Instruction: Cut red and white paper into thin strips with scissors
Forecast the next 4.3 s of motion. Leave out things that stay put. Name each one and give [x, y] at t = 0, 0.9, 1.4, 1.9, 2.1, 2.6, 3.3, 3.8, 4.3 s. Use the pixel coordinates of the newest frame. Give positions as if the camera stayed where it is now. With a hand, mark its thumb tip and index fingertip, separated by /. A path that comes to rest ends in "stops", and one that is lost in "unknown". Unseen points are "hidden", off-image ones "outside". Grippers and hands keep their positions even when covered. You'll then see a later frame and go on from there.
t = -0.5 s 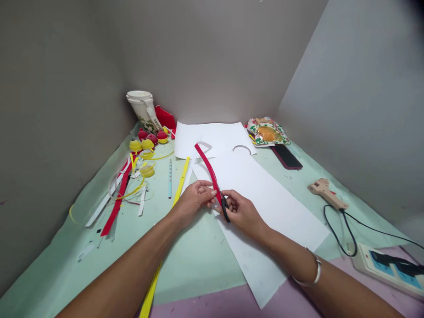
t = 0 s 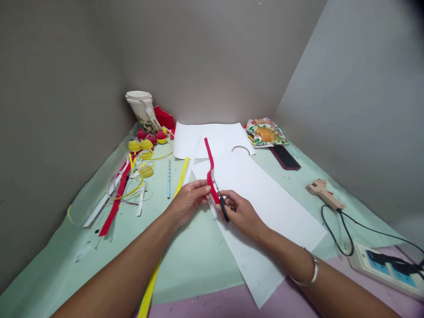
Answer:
red and white paper strip: [211, 170] [192, 168] [192, 167] [193, 167] [192, 167] [193, 167] [197, 168] [199, 168] [201, 169]
left hand: [213, 188]/[213, 185] [201, 177]/[199, 178] [201, 176]/[199, 178] [200, 176]/[198, 178] [201, 177]/[199, 179] [201, 177]/[199, 179] [205, 179]/[204, 182] [206, 180]/[204, 183] [208, 181]/[207, 184]
right hand: [217, 206]/[215, 197] [215, 212]/[214, 202] stops

